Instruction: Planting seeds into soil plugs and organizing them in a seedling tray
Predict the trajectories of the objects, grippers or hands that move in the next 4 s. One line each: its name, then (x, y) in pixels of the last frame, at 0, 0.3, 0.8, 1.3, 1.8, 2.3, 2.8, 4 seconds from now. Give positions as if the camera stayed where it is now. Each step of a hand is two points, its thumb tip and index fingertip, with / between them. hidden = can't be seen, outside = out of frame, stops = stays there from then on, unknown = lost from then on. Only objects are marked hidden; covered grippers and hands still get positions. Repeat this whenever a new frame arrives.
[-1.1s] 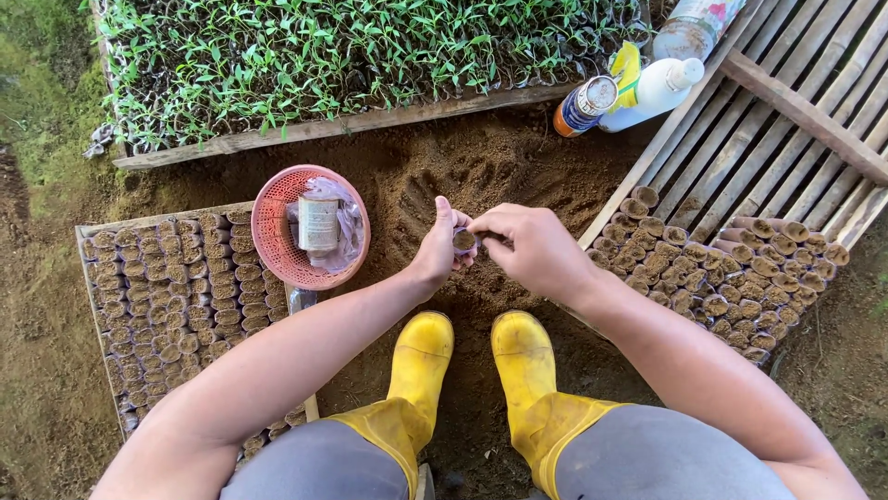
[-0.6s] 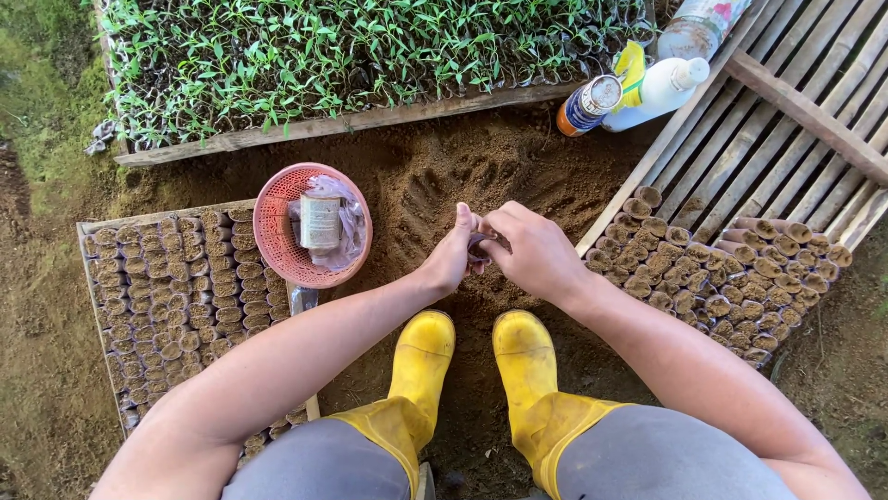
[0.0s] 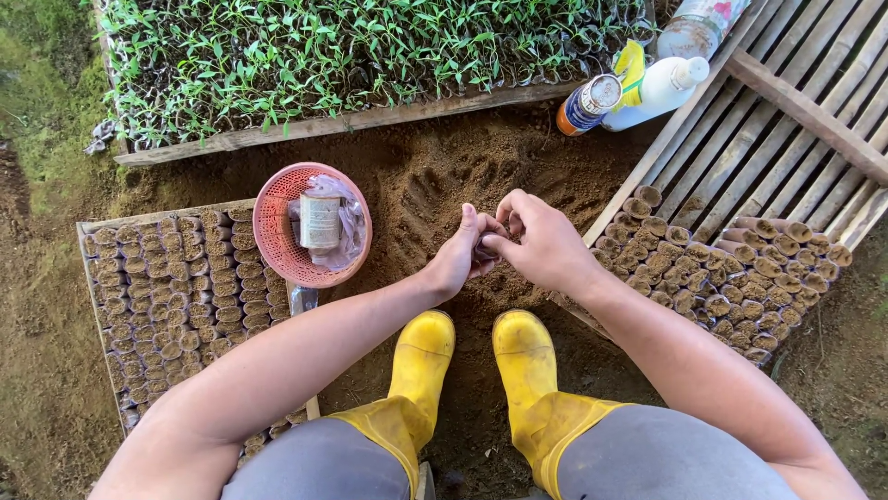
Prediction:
left hand: (467, 205)/(505, 239) (473, 210)/(508, 242) (467, 206)/(508, 233) (470, 208)/(510, 239) (474, 207)/(513, 236) (465, 204)/(510, 233) (448, 196)/(494, 226) (455, 200)/(500, 227)
right hand: (488, 243)/(500, 223) (486, 257)/(498, 234) (489, 248)/(496, 226) (485, 240)/(485, 229) (493, 243)/(502, 226) (493, 224)/(503, 218) (514, 286)/(502, 277) (485, 253)/(480, 235)

